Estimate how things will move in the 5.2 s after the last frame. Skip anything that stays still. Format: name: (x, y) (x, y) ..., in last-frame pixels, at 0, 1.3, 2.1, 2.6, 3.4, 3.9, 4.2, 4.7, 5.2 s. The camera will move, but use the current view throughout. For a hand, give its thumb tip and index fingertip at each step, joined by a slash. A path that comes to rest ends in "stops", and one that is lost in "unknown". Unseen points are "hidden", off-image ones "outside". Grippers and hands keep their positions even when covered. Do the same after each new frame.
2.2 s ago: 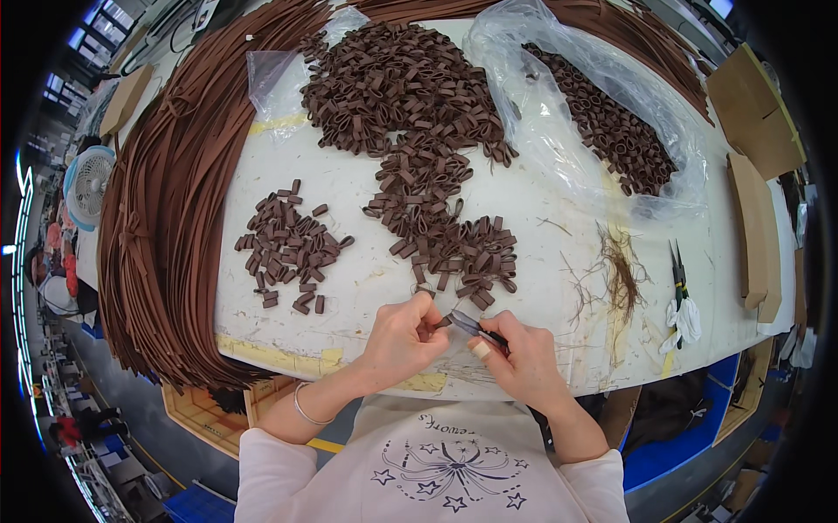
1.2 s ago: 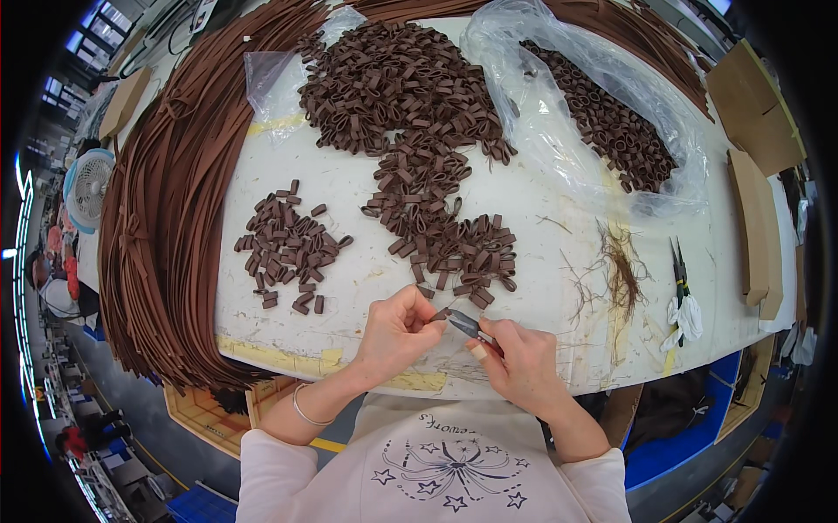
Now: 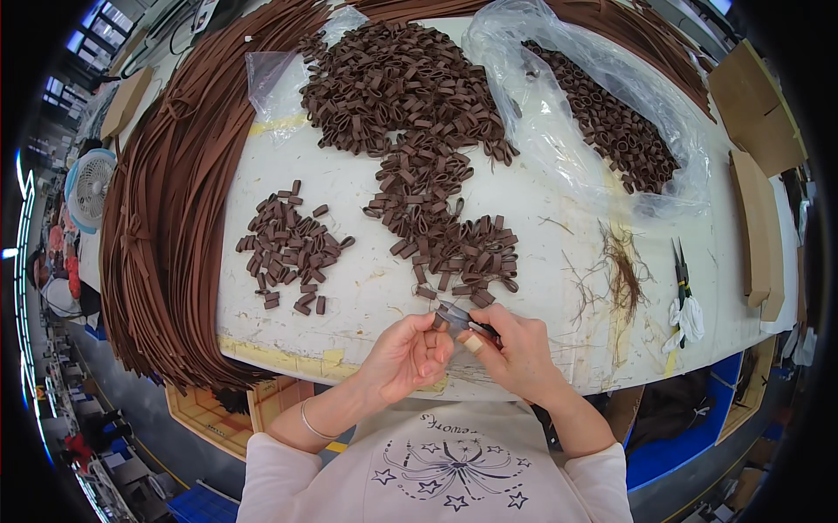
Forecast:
thread snips with red and black handle: (466, 322) (472, 333) (451, 316) (483, 327) (484, 317) (467, 308) (469, 302) (492, 336) (480, 342)
small brown strap loop: (439, 319) (436, 325) (401, 306) (369, 282) hidden hidden hidden hidden hidden
small brown strap loop: hidden hidden hidden hidden (425, 303) (440, 305) (439, 312) (451, 327) (449, 331)
left hand: (426, 312)/(439, 334) (436, 330)/(425, 327) (387, 303)/(400, 320) (360, 294)/(355, 294) (415, 307)/(421, 301) (433, 301)/(438, 300) (428, 310)/(429, 307) (438, 331)/(456, 322) (439, 334)/(458, 319)
right hand: (464, 335)/(478, 323) (474, 347)/(484, 331) (450, 329)/(468, 320) (485, 344)/(503, 333) (461, 326)/(465, 296) (449, 312)/(453, 310) (455, 313)/(458, 303) (485, 352)/(493, 327) (475, 356)/(483, 334)

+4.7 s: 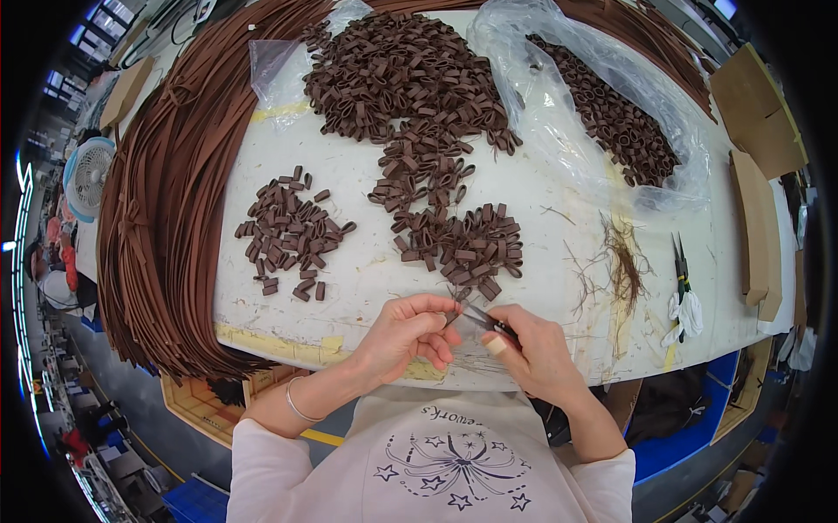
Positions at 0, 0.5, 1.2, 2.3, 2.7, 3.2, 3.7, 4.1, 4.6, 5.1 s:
thread snips with red and black handle: (494, 324) (481, 330) (482, 328) (473, 328) (476, 327) (474, 327) (453, 340) (448, 329) (467, 328) (452, 326)
small brown strap loop: (452, 315) (450, 319) (446, 318) (443, 321) (443, 320) (424, 315) (422, 318) (425, 319) (407, 297) (419, 310)
left hand: (439, 318)/(457, 310) (440, 321)/(460, 307) (438, 324)/(454, 303) (435, 328)/(453, 307) (432, 326)/(448, 299) (414, 318)/(422, 287) (411, 323)/(420, 288) (417, 321)/(426, 283) (396, 299)/(404, 280) (409, 314)/(403, 294)
right hand: (487, 340)/(495, 315) (477, 345)/(484, 322) (480, 340)/(484, 320) (470, 340)/(477, 319) (470, 338)/(475, 319) (478, 336)/(475, 332) (456, 340)/(458, 338) (451, 329)/(461, 327) (453, 342)/(471, 313) (447, 338)/(459, 317)

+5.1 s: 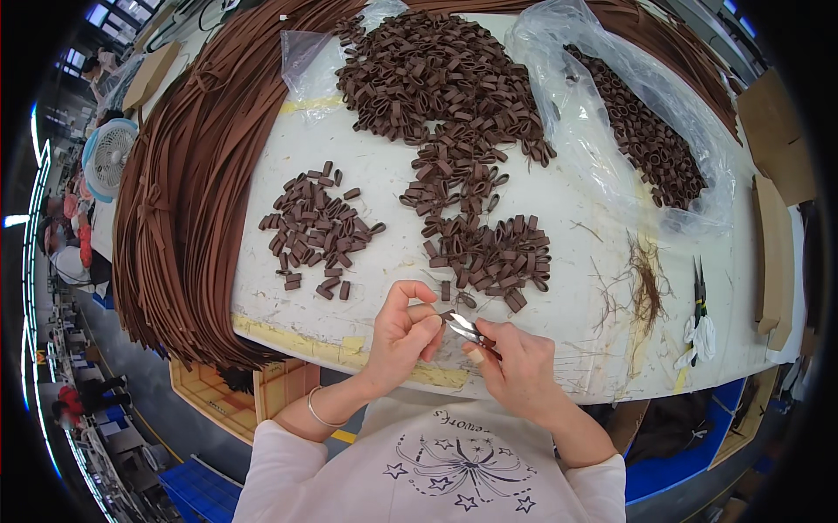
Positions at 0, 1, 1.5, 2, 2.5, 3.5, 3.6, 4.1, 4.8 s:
thread snips with red and black handle: (475, 335) (473, 334) (464, 329) (460, 323) (498, 322) (500, 330) (514, 347) (509, 380) (505, 328)
small brown strap loop: (444, 316) (409, 314) (426, 319) (436, 322) hidden hidden hidden hidden hidden
left hand: (434, 320)/(428, 299) (397, 311)/(410, 299) (411, 315)/(408, 308) (420, 321)/(415, 311) (323, 233)/(328, 226) (330, 262)/(337, 258) (337, 260)/(347, 256) (452, 275)/(462, 255) (437, 292)/(436, 286)
right hand: (469, 346)/(483, 327) (462, 350)/(476, 325) (468, 342)/(477, 321) (480, 341)/(475, 321) (493, 337)/(507, 315) (499, 346)/(510, 327) (506, 361)/(518, 340) (497, 393)/(509, 368) (491, 339)/(502, 311)

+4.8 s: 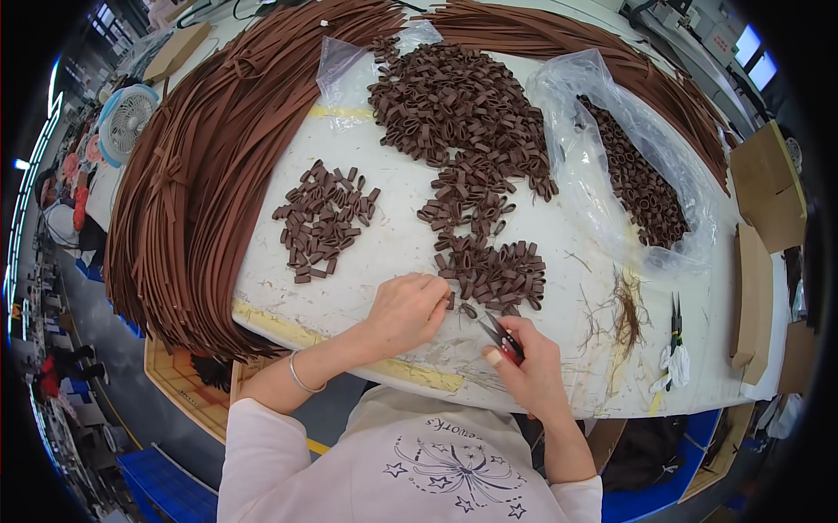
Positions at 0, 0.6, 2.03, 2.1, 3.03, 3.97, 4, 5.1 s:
thread snips with red and black handle: (503, 339) (518, 308) (507, 346) (507, 347) (496, 337) (504, 354) (504, 354) (516, 353)
small brown strap loop: (467, 310) (496, 314) (478, 324) (477, 323) (477, 328) (484, 339) stops
left hand: (442, 302)/(442, 296) (487, 329)/(494, 308) (467, 328)/(482, 319) (467, 330)/(482, 319) (469, 335)/(484, 325) (472, 337)/(478, 332) (472, 337)/(478, 333) (471, 344)/(476, 301)
right hand: (489, 348)/(501, 324) (499, 320)/(499, 320) (500, 359)/(511, 340) (499, 359)/(509, 341) (498, 352)/(506, 332) (504, 361)/(502, 354) (504, 359)/(501, 353) (514, 360)/(511, 349)

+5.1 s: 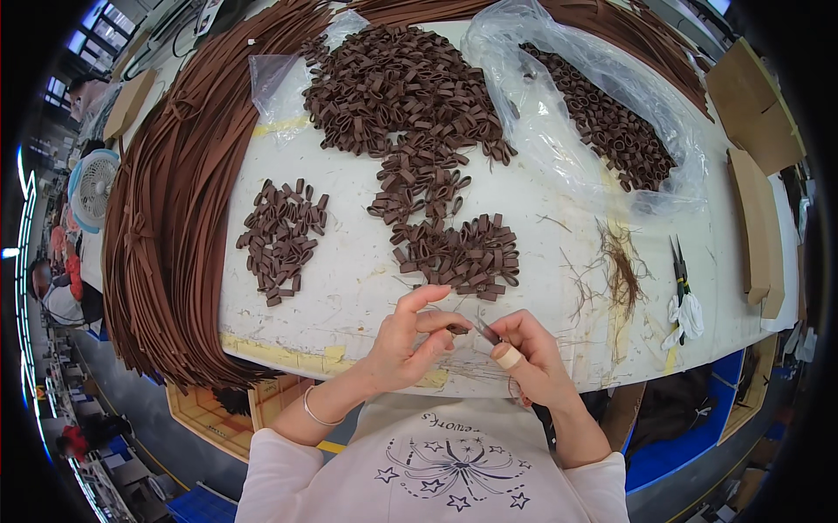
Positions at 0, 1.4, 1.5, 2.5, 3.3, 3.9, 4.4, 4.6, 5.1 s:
thread snips with red and black handle: (495, 339) (479, 331) (480, 330) (482, 326) (501, 306) (456, 328) (534, 315) (478, 330) (448, 321)
small brown strap loop: (457, 328) (456, 323) (454, 322) (455, 324) (460, 334) (378, 282) hidden hidden hidden
small brown strap loop: (417, 291) (417, 291) (417, 291) (417, 291) (417, 291) (417, 291) (415, 287) (414, 292) (384, 287)
left hand: (445, 337)/(440, 291) (438, 318)/(458, 310) (436, 316)/(457, 310) (439, 316)/(462, 313) (446, 327)/(455, 327) (360, 274)/(378, 278) (416, 292)/(409, 282) (423, 291)/(412, 283) (379, 277)/(380, 276)
right hand: (492, 347)/(490, 334) (472, 347)/(488, 323) (472, 347)/(488, 322) (477, 342)/(491, 319) (478, 318)/(479, 324) (474, 332)/(474, 319) (526, 322)/(535, 306) (469, 336)/(477, 317) (445, 335)/(443, 298)

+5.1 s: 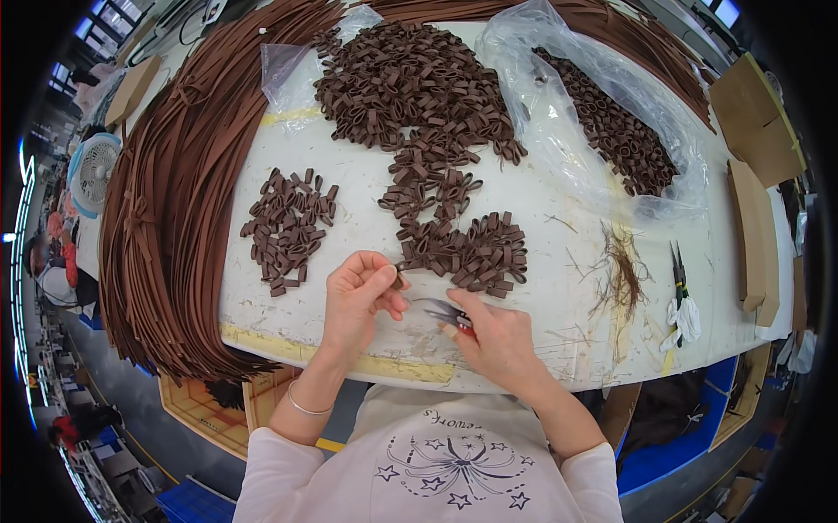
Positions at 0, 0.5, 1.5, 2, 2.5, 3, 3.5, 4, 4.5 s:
thread snips with red and black handle: (456, 316) (604, 299) (437, 323) (443, 318) (455, 331) (449, 330) (454, 330) (477, 319) (497, 323)
small brown strap loop: (395, 280) (420, 282) (408, 321) (413, 318) (418, 315) (418, 319) (418, 323) (450, 324) (466, 322)
left hand: (390, 270)/(390, 269) (412, 311)/(416, 291) (414, 334)/(417, 292) (416, 330)/(418, 286) (413, 327)/(410, 294) (413, 330)/(408, 304) (412, 330)/(420, 311) (450, 340)/(452, 303) (457, 323)/(461, 320)
right hand: (452, 330)/(452, 293) (589, 306)/(603, 288) (445, 339)/(445, 313) (449, 332)/(450, 306) (455, 337)/(460, 336) (450, 333)/(452, 335) (463, 344)/(469, 335) (461, 331)/(465, 318) (485, 332)/(490, 323)

